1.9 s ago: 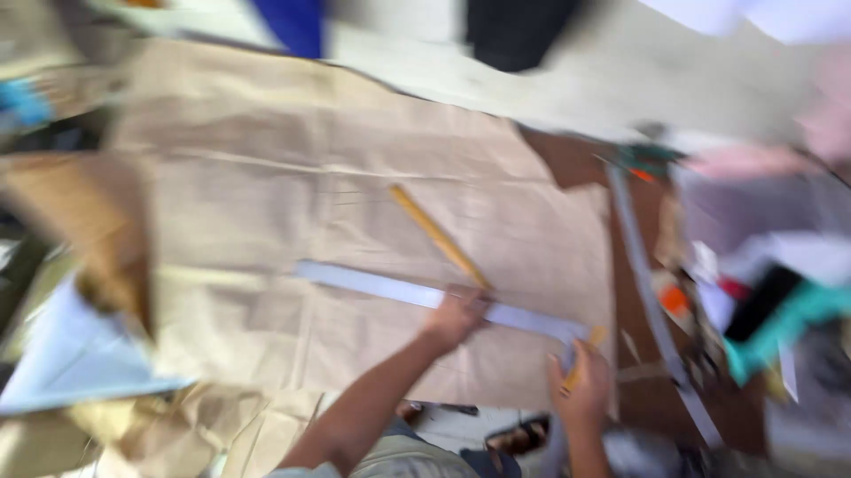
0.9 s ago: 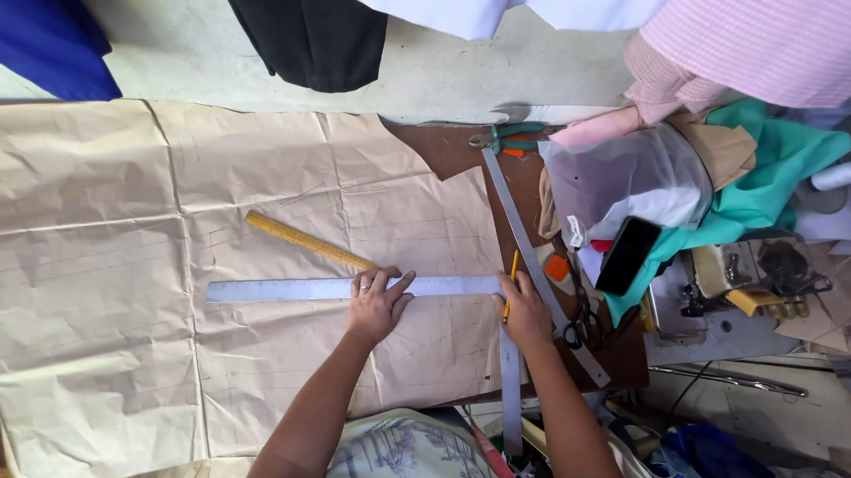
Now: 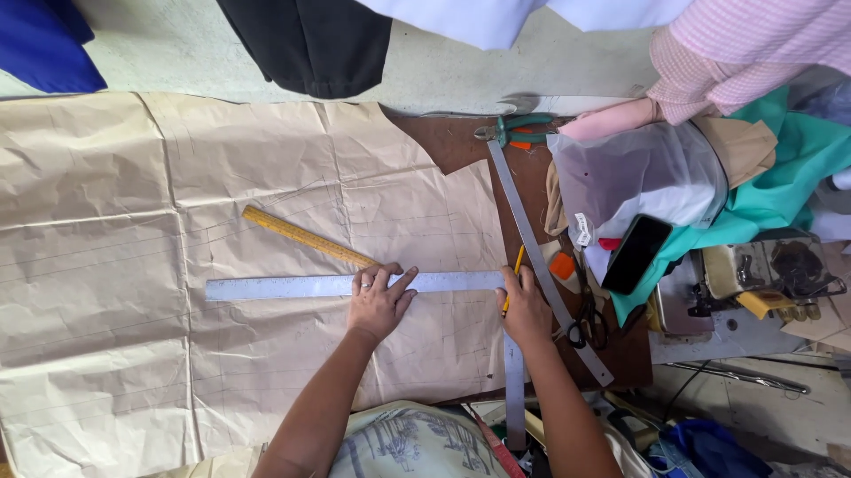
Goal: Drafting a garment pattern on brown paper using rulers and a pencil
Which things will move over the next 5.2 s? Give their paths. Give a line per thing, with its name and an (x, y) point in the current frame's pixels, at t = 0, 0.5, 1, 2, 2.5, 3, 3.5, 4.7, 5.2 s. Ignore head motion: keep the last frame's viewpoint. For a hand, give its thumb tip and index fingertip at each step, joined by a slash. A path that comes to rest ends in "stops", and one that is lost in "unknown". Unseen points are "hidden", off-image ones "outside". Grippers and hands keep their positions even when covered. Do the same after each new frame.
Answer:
metal L-square ruler: (379, 284) (384, 282) (384, 285) (387, 330) (386, 331) (386, 332) (385, 333) (397, 320) (395, 317)
yellow pencil: (513, 279) (477, 267) (480, 266) (514, 330) (515, 331) (511, 336) (463, 364) (538, 363) (537, 357)
left hand: (414, 292)/(416, 271) (413, 291)/(414, 270) (414, 291)/(414, 271) (422, 336)/(426, 319) (422, 338)/(426, 321) (421, 337)/(426, 321) (421, 337)/(424, 322) (428, 329)/(430, 308) (428, 326)/(431, 305)
right hand: (499, 292)/(503, 269) (463, 267)/(458, 262) (464, 268)/(466, 269) (501, 336)/(503, 317) (502, 336)/(503, 318) (497, 342)/(498, 321) (452, 354)/(449, 350) (518, 355)/(540, 344) (519, 350)/(540, 338)

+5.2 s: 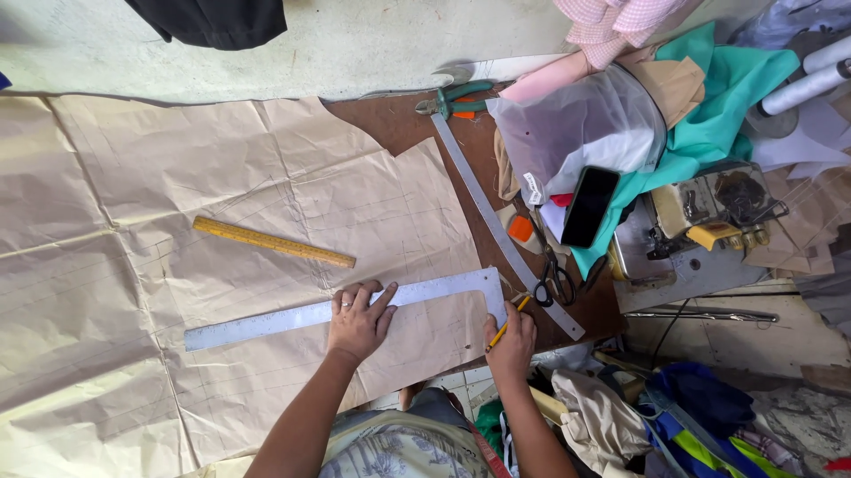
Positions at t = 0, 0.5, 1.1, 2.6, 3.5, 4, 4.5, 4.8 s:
metal L-square ruler: (362, 304) (362, 304) (364, 305) (364, 304) (364, 318) (358, 287) (526, 191) (493, 186)
yellow wooden ruler: (274, 242) (274, 242) (274, 242) (274, 242) (274, 242) (274, 242) (265, 256) (336, 281)
yellow pencil: (508, 323) (502, 313) (481, 263) (505, 282) (499, 270) (521, 387) (587, 352) (564, 325)
left hand: (395, 308)/(395, 287) (394, 307)/(396, 288) (395, 305)/(396, 287) (394, 306)/(395, 286) (396, 322)/(393, 296) (367, 292)/(341, 274) (356, 294)/(332, 263) (382, 317)/(366, 302)
right hand: (490, 318)/(508, 304) (494, 305)/(495, 289) (466, 266)/(468, 268) (485, 275)/(479, 268) (479, 266)/(476, 264) (515, 375)/(489, 360) (589, 333)/(572, 326) (559, 306)/(565, 302)

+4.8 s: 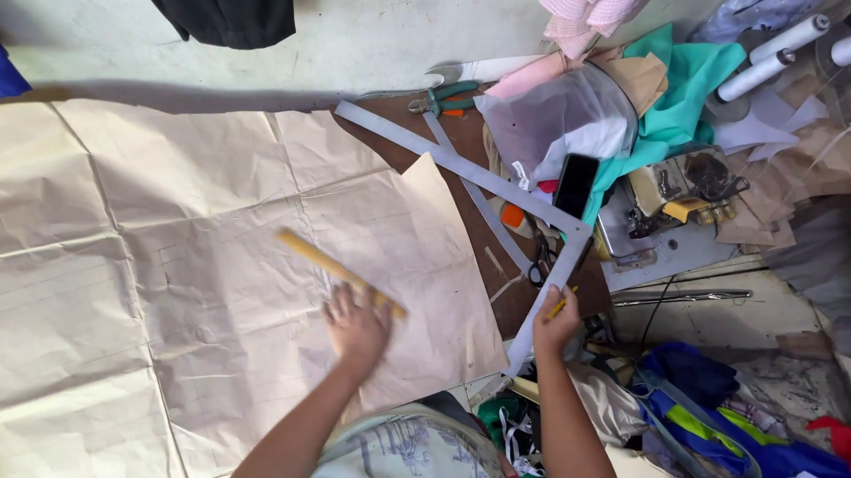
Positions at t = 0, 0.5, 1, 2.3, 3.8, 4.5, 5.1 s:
yellow wooden ruler: (342, 272) (404, 282) (444, 291) (451, 293) (423, 231) (424, 226) (417, 275)
yellow pencil: (560, 304) (499, 298) (481, 282) (474, 288) (475, 274) (460, 248) (544, 328)
left hand: (388, 305)/(371, 293) (421, 303)/(411, 263) (462, 326)/(441, 266) (462, 333)/(448, 269) (445, 267)/(410, 211) (444, 259)/(413, 205) (435, 291)/(401, 250)
right hand: (554, 286)/(559, 283) (487, 288)/(485, 273) (466, 272)/(464, 264) (462, 277)/(459, 267) (462, 265)/(459, 260) (446, 243)/(443, 245) (515, 309)/(540, 316)

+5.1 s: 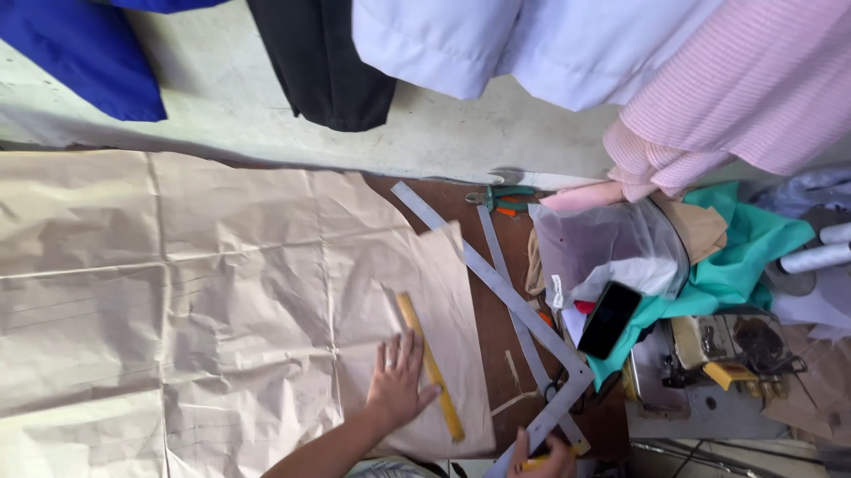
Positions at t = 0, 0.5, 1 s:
large brown pattern paper: (219, 319) (238, 334) (208, 326)
left hand: (443, 386)/(421, 337) (378, 360)/(358, 318) (374, 385)/(373, 341)

